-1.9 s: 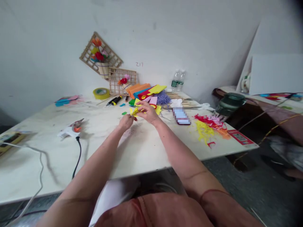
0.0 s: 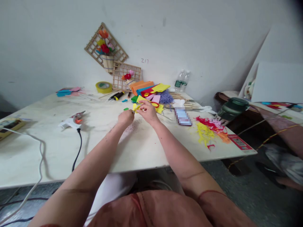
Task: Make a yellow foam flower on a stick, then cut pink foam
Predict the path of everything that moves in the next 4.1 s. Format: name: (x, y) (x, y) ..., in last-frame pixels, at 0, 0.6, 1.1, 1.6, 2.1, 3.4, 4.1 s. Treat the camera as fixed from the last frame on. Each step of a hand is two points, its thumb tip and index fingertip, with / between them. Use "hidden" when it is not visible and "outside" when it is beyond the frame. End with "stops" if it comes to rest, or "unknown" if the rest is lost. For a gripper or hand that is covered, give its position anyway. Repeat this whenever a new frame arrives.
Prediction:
left hand: (133, 113)/(133, 115) (136, 114)/(133, 116) (139, 114)/(138, 117) (137, 114)/(134, 119) (138, 113)/(136, 117) (137, 112)/(136, 117) (139, 116)/(134, 122)

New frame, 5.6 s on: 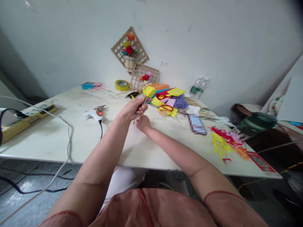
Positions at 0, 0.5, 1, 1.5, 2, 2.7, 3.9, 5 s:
yellow foam flower on a stick: (148, 95) (105, 90) (96, 93) (126, 100) (128, 104) (134, 106) (138, 109) (138, 109)
white hot glue gun: (94, 114) (108, 109) (119, 105) (149, 101) (141, 104) (148, 102) stops
left hand: (147, 96)/(151, 101) (103, 94)/(112, 99) (93, 99)/(103, 102) (123, 104)/(129, 106) (127, 108)/(132, 109) (133, 108)/(135, 112) (138, 113)/(138, 118) (136, 113)/(135, 114)

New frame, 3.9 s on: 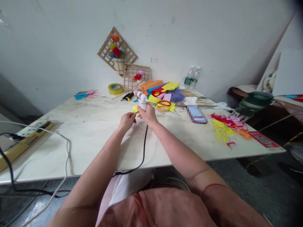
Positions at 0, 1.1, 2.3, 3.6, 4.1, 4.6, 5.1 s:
yellow foam flower on a stick: (135, 110) (136, 110) (136, 111) (128, 110) stops
white hot glue gun: (142, 100) (144, 100) (144, 102) (138, 108) stops
left hand: (137, 114)/(137, 119) (134, 115)/(134, 116) (136, 116)/(137, 117) (129, 116)/(132, 115) stops
right hand: (137, 106)/(139, 105) (138, 108)/(140, 106) (142, 112)/(141, 110) (136, 113)/(139, 118) (135, 114)/(140, 119) (135, 115)/(140, 119) (136, 114)/(138, 117)

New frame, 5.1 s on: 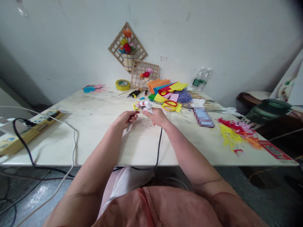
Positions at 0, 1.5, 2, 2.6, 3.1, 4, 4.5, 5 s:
yellow foam flower on a stick: (135, 107) (137, 108) (130, 100) (123, 64) (143, 82) (154, 101) stops
white hot glue gun: (146, 106) (147, 105) (154, 101) (119, 117) (109, 117) stops
left hand: (136, 113)/(137, 113) (137, 113)/(140, 114) (128, 106)/(133, 104) (126, 74)/(131, 73) (146, 88)/(147, 88) (154, 109)/(154, 108) stops
right hand: (143, 111)/(145, 114) (143, 110)/(146, 114) (150, 104)/(150, 109) (115, 120)/(118, 118) (134, 113)/(134, 115) (153, 106)/(154, 104) stops

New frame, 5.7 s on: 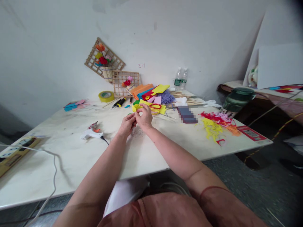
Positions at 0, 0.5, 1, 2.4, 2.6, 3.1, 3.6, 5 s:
left hand: (138, 117)/(138, 116) (138, 117)/(138, 116) (139, 117)/(139, 115) (135, 115)/(137, 113) (134, 116)/(134, 116) (133, 115)/(133, 115) (133, 116)/(132, 115) (130, 114)/(130, 115)
right hand: (137, 112)/(137, 113) (137, 112)/(137, 113) (137, 110)/(137, 112) (148, 100)/(148, 104) (149, 101)/(148, 106) (139, 109)/(145, 101) (137, 113)/(142, 101) (133, 117)/(135, 108)

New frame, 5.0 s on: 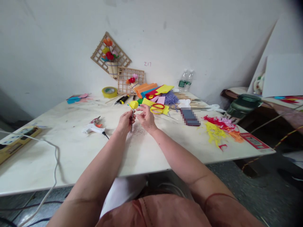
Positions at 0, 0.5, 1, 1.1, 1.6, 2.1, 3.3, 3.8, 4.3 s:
right hand: (137, 115)/(139, 105) (135, 116)/(136, 106) (134, 116)/(136, 107) (134, 116)/(136, 106) (134, 116)/(137, 106) (134, 115)/(138, 107) (136, 113)/(138, 105) (145, 108)/(148, 103) (147, 107)/(146, 106)

